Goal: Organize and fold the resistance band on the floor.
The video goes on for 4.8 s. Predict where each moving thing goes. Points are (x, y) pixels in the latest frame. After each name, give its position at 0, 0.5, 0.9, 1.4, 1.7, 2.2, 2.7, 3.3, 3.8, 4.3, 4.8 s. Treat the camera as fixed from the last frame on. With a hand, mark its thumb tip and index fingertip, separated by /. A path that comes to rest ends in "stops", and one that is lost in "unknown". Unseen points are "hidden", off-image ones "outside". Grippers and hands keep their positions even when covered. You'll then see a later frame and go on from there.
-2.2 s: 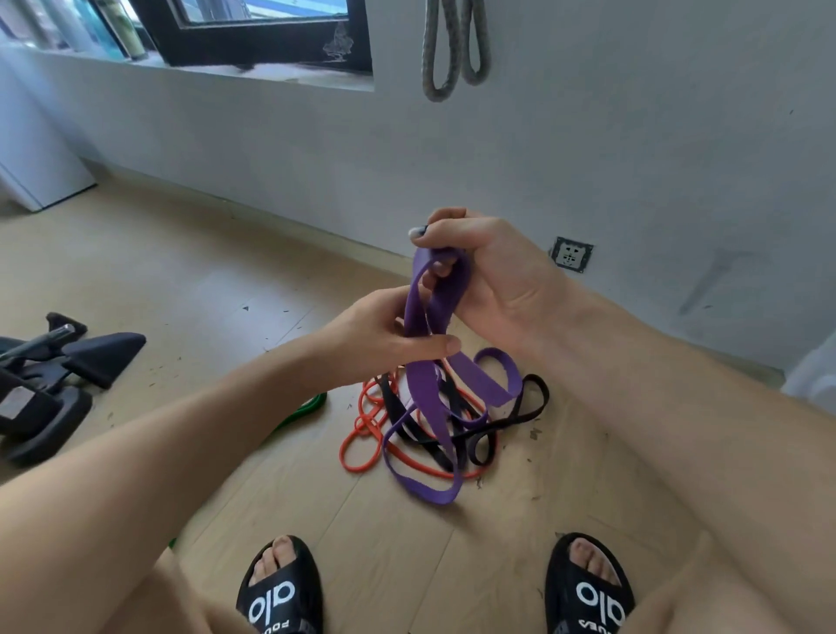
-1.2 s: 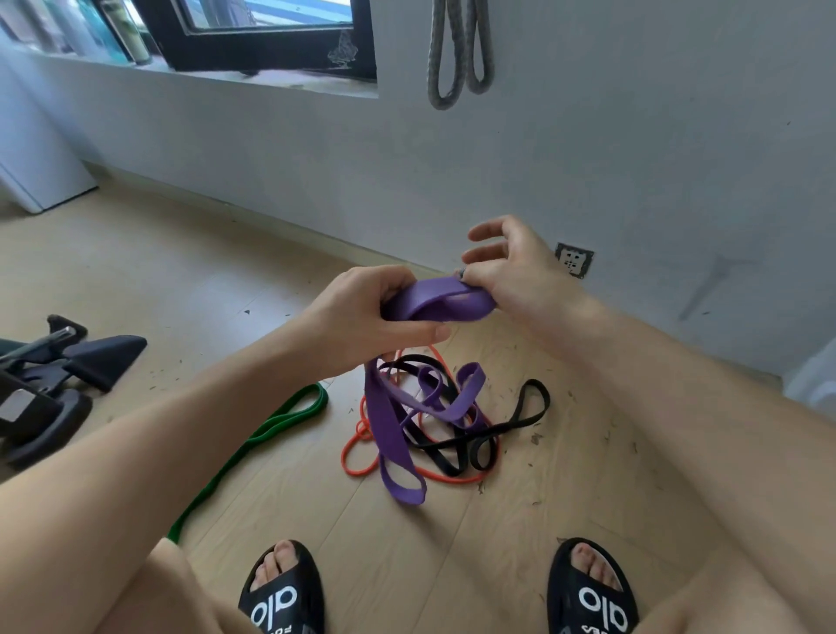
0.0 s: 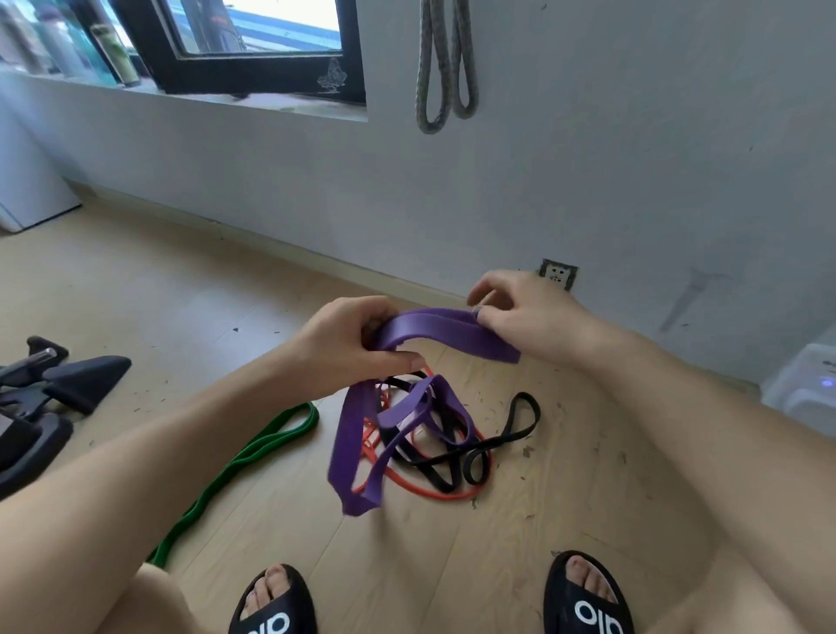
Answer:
purple resistance band: (411, 327) (395, 398) (421, 324) (424, 380) (411, 401) (426, 319) (411, 329) (429, 316) (421, 307) (415, 329) (416, 326)
left hand: (420, 364)/(405, 347) (430, 368)/(416, 353) (432, 358)/(406, 352) (448, 357)/(432, 347) (437, 365)/(424, 373) (417, 346)/(392, 346) (422, 367)/(397, 352) (425, 341)/(421, 316) (380, 388)/(374, 359) (427, 348)/(415, 332) (373, 406)/(355, 399)
right hand: (476, 308)/(464, 307) (401, 295)/(419, 330) (447, 252)/(460, 262) (410, 287)/(410, 316) (389, 300)/(400, 325) (492, 279)/(502, 294) (389, 282)/(404, 287) (468, 293)/(467, 324) (416, 237)/(433, 254) (427, 284)/(408, 336) (421, 265)/(450, 301)

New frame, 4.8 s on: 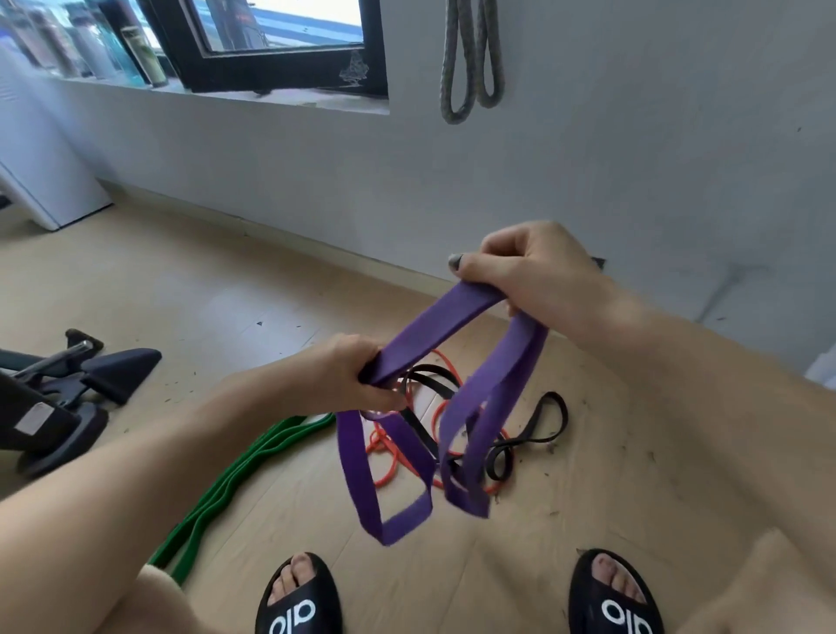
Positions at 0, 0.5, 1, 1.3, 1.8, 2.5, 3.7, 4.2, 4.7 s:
purple resistance band: (444, 318) (455, 379) (509, 298) (456, 381) (528, 377) (483, 420) (499, 413) (461, 343) (451, 350)
left hand: (400, 398)/(383, 390) (454, 361)/(439, 352) (406, 369)/(377, 365) (432, 376)/(435, 361) (389, 351)/(389, 359) (425, 376)/(423, 356) (404, 394)/(419, 318) (412, 323)/(404, 298) (330, 400)/(321, 383)
right hand: (451, 255)/(481, 292) (411, 301)/(414, 346) (480, 274)/(512, 318) (417, 302)/(426, 359) (436, 293)/(442, 285) (417, 349)/(436, 377) (434, 342)/(451, 353) (455, 388)/(452, 363) (488, 372)/(477, 344)

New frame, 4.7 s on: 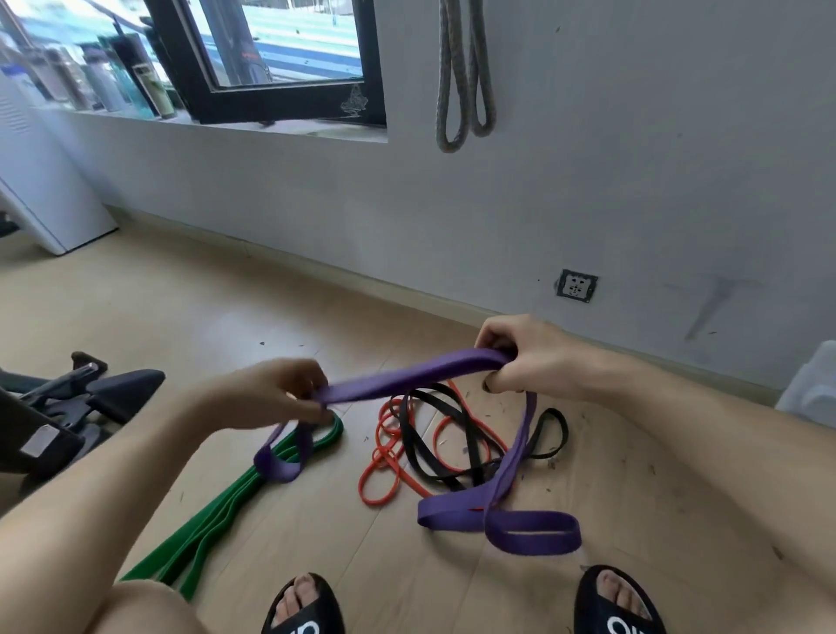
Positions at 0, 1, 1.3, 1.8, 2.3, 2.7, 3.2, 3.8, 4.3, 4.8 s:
purple resistance band: (451, 366) (437, 371) (440, 350) (442, 357) (443, 334) (439, 352) (456, 445) (455, 417) (450, 405) (438, 390)
left hand: (335, 417)/(326, 400) (381, 405)/(368, 401) (424, 429)/(436, 369) (419, 374)/(407, 365) (418, 392)/(420, 372) (408, 403)/(389, 388) (456, 388)/(439, 381) (469, 385)/(471, 366) (483, 378)/(466, 357) (466, 358)/(450, 337)
right hand: (486, 387)/(475, 361) (473, 398)/(464, 371) (443, 381)/(428, 342) (477, 405)/(469, 380) (439, 364)/(431, 327) (471, 379)/(457, 350) (426, 340)/(421, 324) (423, 297)/(437, 294) (426, 270)/(436, 267) (442, 271)/(450, 266)

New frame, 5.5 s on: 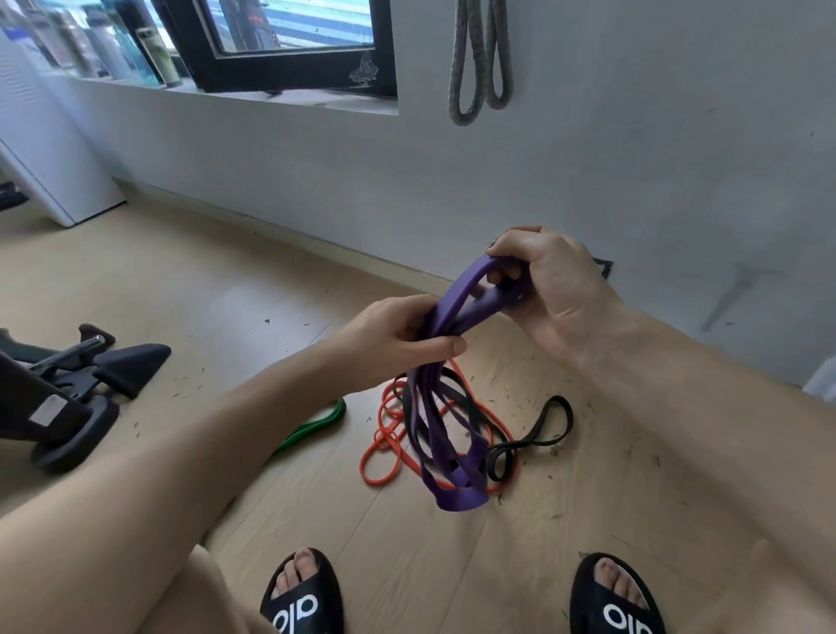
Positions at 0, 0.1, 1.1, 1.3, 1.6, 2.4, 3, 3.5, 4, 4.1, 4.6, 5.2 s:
purple resistance band: (428, 373) (423, 376) (430, 354) (433, 347) (444, 341) (445, 341) (445, 355) (428, 354) (445, 343) (442, 340) (446, 327) (454, 319)
left hand: (464, 342)/(452, 339) (469, 349)/(450, 345) (454, 383)/(442, 356) (448, 383)/(444, 349) (454, 374)/(431, 363) (459, 390)/(442, 359) (460, 376)/(455, 355) (435, 395)/(441, 358) (434, 406)/(446, 368) (436, 400)/(443, 367) (437, 382)/(449, 347) (445, 367)/(440, 352)
right hand: (486, 253)/(496, 249) (488, 256)/(500, 247) (457, 287)/(474, 270) (492, 250)/(511, 234) (528, 265)/(530, 258) (523, 252)/(525, 244) (430, 309)/(417, 279) (412, 312)/(419, 311) (455, 288)/(459, 293) (458, 287)/(462, 292) (477, 271)/(479, 277) (507, 256)/(518, 262)

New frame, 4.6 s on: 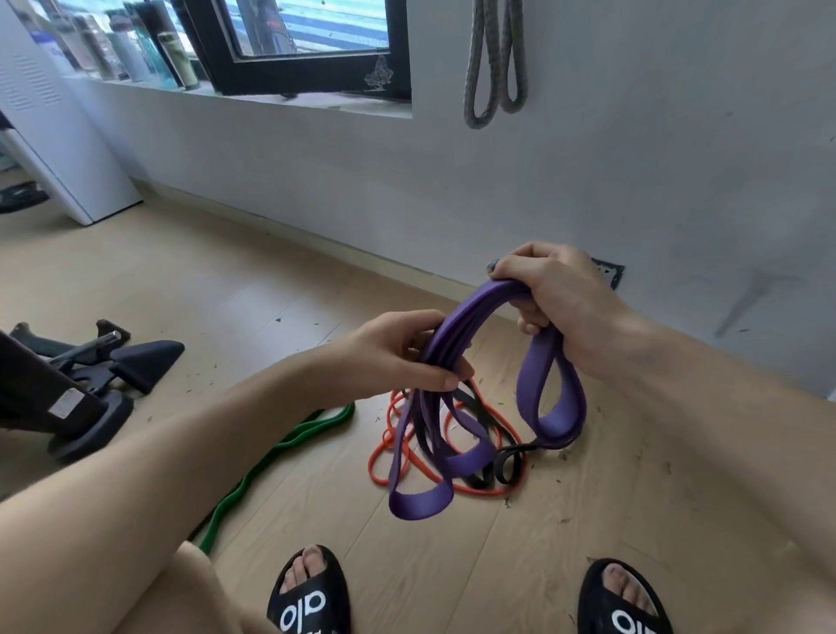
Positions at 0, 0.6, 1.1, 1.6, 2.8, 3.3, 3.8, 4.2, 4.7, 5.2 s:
purple resistance band: (460, 327) (468, 319) (477, 329) (485, 333) (421, 367) (421, 420) (395, 422) (304, 476) (259, 524) (259, 532)
left hand: (450, 381)/(462, 346) (459, 366)/(453, 352) (465, 375)/(459, 353) (457, 397)/(465, 364) (358, 391)/(345, 396) (333, 442)/(315, 447) (305, 431)/(288, 452) (211, 512)/(213, 530) (196, 594)/(185, 620) (201, 615)/(183, 613)
right hand: (491, 272)/(494, 278) (521, 257)/(532, 264) (534, 253)/(543, 258) (545, 243)/(558, 249) (493, 350)/(505, 361) (517, 425)/(524, 421) (523, 421)/(520, 419) (410, 446)/(411, 443) (315, 479)/(326, 468) (315, 461)/(309, 455)

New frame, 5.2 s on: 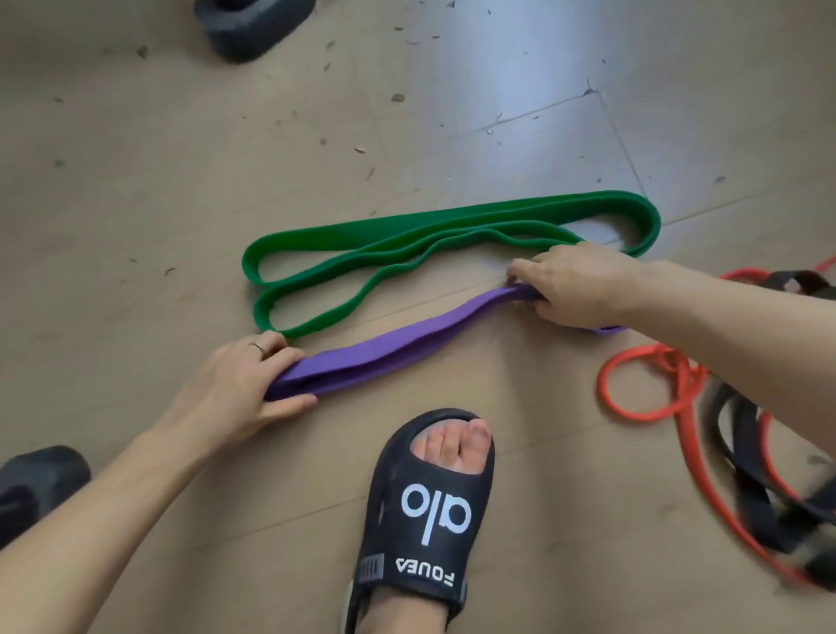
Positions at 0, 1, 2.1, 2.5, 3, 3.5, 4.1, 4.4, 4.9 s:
purple resistance band: (411, 342) (396, 340) (415, 339) (411, 329) (408, 329) (409, 322) (427, 317) stops
left hand: (313, 396)/(295, 362) (250, 411)/(245, 376) (265, 403)/(223, 395) (275, 400)/(256, 352) (256, 376)/(226, 378) (296, 392)/(251, 362) (313, 411)/(255, 343) (338, 389)/(358, 321) (336, 358)/(355, 314)
right hand: (532, 302)/(525, 282) (570, 291)/(557, 273) (596, 297)/(602, 273) (583, 311)/(589, 274) (574, 302)/(582, 290) (550, 317)/(547, 289) (569, 329)/(565, 279) (516, 334)/(501, 318) (565, 331)/(550, 321)

